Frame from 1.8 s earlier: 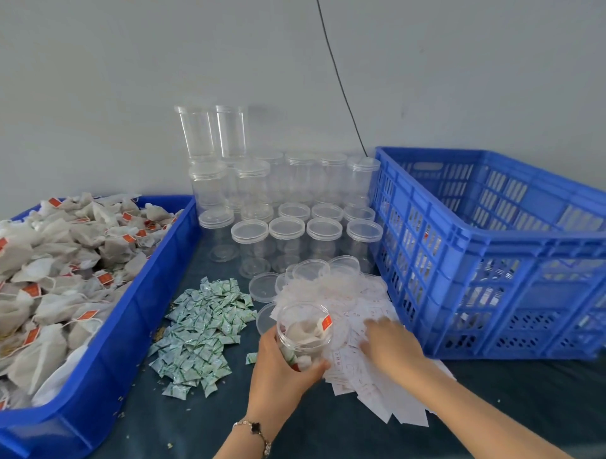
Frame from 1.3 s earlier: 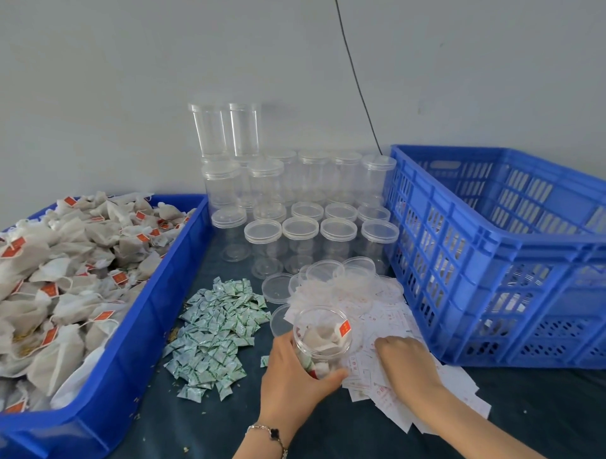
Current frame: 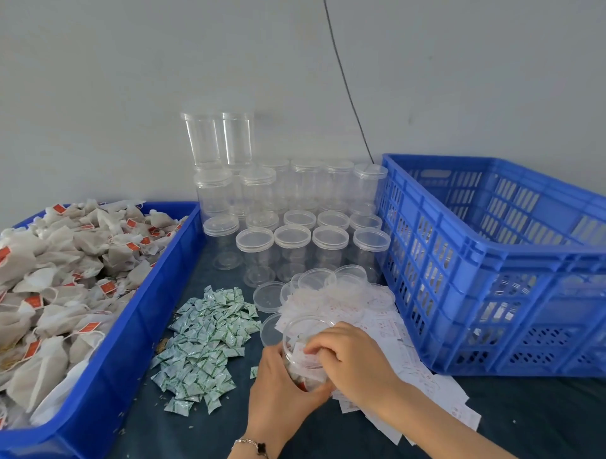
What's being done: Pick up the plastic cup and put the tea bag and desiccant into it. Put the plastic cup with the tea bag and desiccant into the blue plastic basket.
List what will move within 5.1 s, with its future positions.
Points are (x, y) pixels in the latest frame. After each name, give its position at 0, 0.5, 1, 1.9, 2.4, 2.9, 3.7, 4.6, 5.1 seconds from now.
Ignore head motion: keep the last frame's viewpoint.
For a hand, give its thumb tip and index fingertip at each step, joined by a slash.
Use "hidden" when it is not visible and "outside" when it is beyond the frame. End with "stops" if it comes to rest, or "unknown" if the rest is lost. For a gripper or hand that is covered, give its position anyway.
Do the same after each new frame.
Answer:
clear plastic cup: (308, 352) (364, 267) (564, 114) (514, 206) (473, 234) (467, 226) (461, 203) hidden hidden
white paper slip: (305, 356) (365, 275) (554, 121) (510, 194) (470, 229) (465, 227) (458, 203) hidden hidden
clear plastic cup: (259, 192) (259, 192) (259, 192) hidden hidden hidden hidden (256, 195) (295, 241)
clear plastic lid: (259, 174) (259, 174) (259, 174) hidden hidden hidden hidden (257, 177) (290, 206)
left hand: (337, 384)/(295, 348) (391, 307)/(337, 251) (586, 169)/(489, 110) (494, 192)/(491, 191) (458, 228)/(458, 221) (453, 228)/(442, 220) (378, 168)/(368, 162) (261, 182)/(262, 177) (288, 217)/(300, 210)
right hand: (321, 341)/(301, 346) (402, 291)/(377, 286) (555, 161)/(548, 141) (512, 196)/(509, 193) (482, 218)/(480, 224) (474, 239)/(478, 239) (392, 161)/(379, 155) (267, 213)/(266, 191) (279, 249)/(288, 215)

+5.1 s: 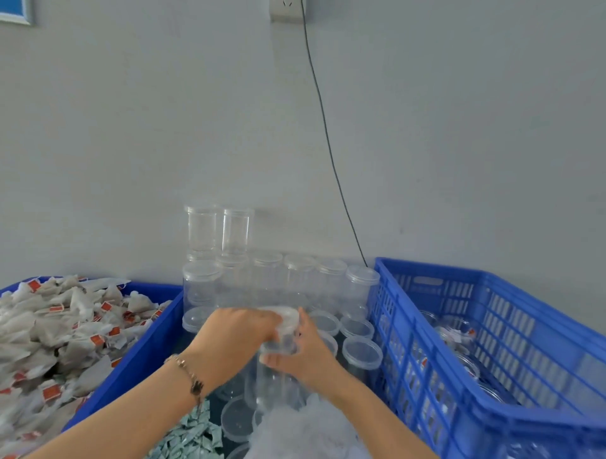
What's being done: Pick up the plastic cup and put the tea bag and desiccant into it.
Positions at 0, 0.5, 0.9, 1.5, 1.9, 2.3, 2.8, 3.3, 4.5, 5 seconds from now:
clear plastic cup: (277, 358) outside outside outside outside outside outside outside outside outside
clear plastic lid: (276, 319) outside outside outside outside outside outside outside (225, 365) (247, 407)
left hand: (272, 333)/(286, 324) outside/(276, 458) outside (245, 440)/(237, 430) outside outside/(278, 411) (246, 455)/(215, 455) outside (257, 367)/(223, 330) (243, 412)/(220, 401)
right hand: (258, 371)/(274, 326) outside outside outside outside outside outside outside outside unknown

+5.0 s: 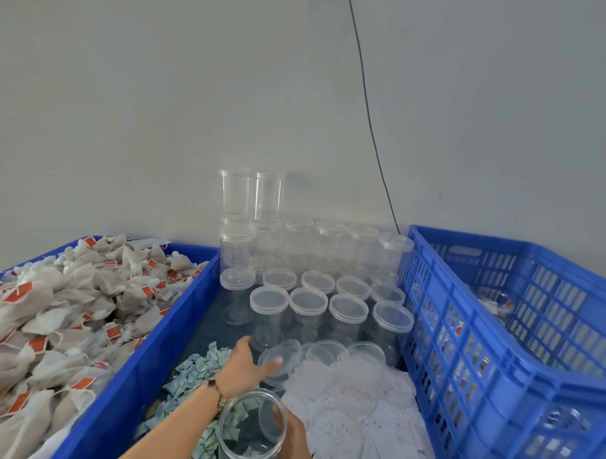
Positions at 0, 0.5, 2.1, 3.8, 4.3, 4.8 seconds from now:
clear plastic cup: (245, 443) (236, 430) (189, 362) hidden hidden (187, 371)
left hand: (279, 361)/(257, 351) (246, 431)/(246, 369) (211, 356)/(167, 335) unknown

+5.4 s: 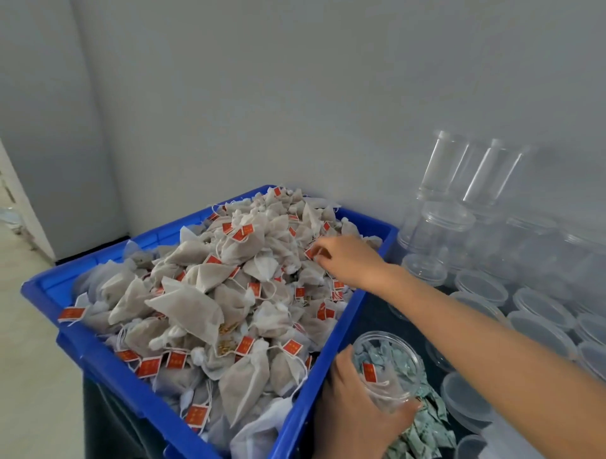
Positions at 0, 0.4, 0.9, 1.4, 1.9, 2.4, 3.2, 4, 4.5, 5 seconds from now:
clear plastic cup: (386, 377) (379, 381) (389, 380) (422, 428) (426, 452) outside outside outside outside hidden
tea bag with red tag: hidden hidden (398, 351) (425, 426) (430, 446) outside outside outside hidden hidden
left hand: (413, 392)/(346, 329) (387, 377)/(350, 339) (432, 407)/(363, 344) outside/(384, 374) outside/(385, 391) outside outside outside outside unknown
right hand: (311, 255)/(307, 254) (296, 253)/(296, 254) (399, 316)/(400, 317) (446, 452)/(423, 444) (468, 447)/(454, 439) outside outside outside outside unknown

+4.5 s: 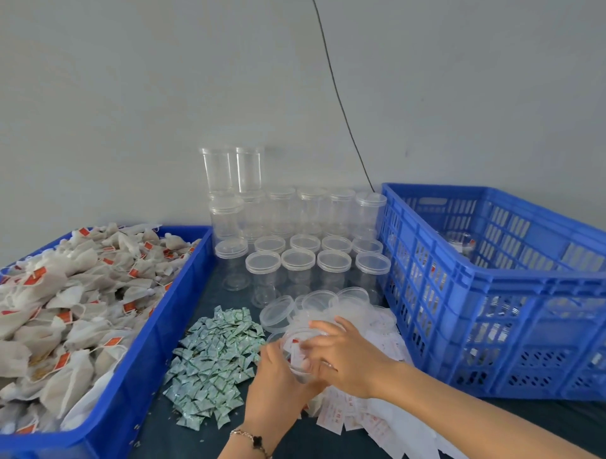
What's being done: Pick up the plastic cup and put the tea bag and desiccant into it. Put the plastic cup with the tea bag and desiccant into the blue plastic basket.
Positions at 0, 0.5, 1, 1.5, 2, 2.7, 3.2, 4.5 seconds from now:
clear plastic cup: (305, 362) (360, 290) (520, 192) (481, 257) (464, 249) hidden hidden hidden
white paper slip: (301, 355) (359, 279) (521, 180) (475, 251) hidden hidden hidden hidden
clear plastic cup: (250, 170) (250, 170) (250, 170) (250, 170) (250, 170) (250, 170) (250, 170) (293, 335)
clear plastic lid: (249, 150) (249, 150) (249, 150) (249, 150) (249, 150) (249, 150) (249, 150) (294, 310)
left hand: (328, 376)/(288, 341) (406, 300)/(375, 248) (525, 168)/(508, 148) (467, 239)/(465, 230) (469, 244)/(459, 241) (357, 210)/(350, 208) (245, 192)/(234, 179) (309, 342)/(284, 311)
right hand: (301, 357)/(307, 363) (392, 284)/(376, 278) (521, 166)/(519, 160) (480, 241)/(481, 241) (466, 254)/(465, 257) (358, 206)/(348, 199) (267, 180)/(272, 174) (284, 309)/(298, 290)

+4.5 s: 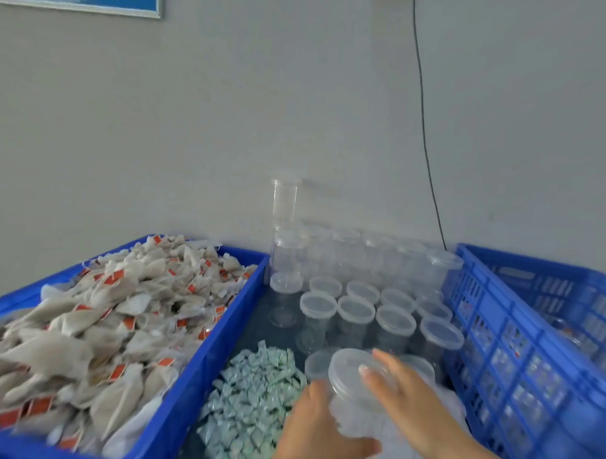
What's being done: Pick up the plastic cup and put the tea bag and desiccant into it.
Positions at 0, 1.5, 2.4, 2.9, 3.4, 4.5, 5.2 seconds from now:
clear plastic cup: (355, 407) outside (302, 390) (247, 373) (234, 375) (238, 376) (240, 375)
clear plastic lid: (360, 376) (343, 428) hidden hidden hidden hidden hidden
pair of tea bags: hidden hidden hidden hidden hidden (241, 339) (231, 360)
left hand: (372, 420)/(343, 371) outside/(323, 448) (328, 418)/(285, 391) (273, 388)/(230, 368) (244, 390)/(201, 360) (266, 400)/(220, 383) (265, 398)/(219, 378)
right hand: (354, 375)/(365, 351) (349, 452)/(309, 402) (343, 338)/(337, 307) (214, 308)/(208, 309) (206, 318)/(205, 320) (243, 284)/(234, 280) (236, 325)/(232, 323)

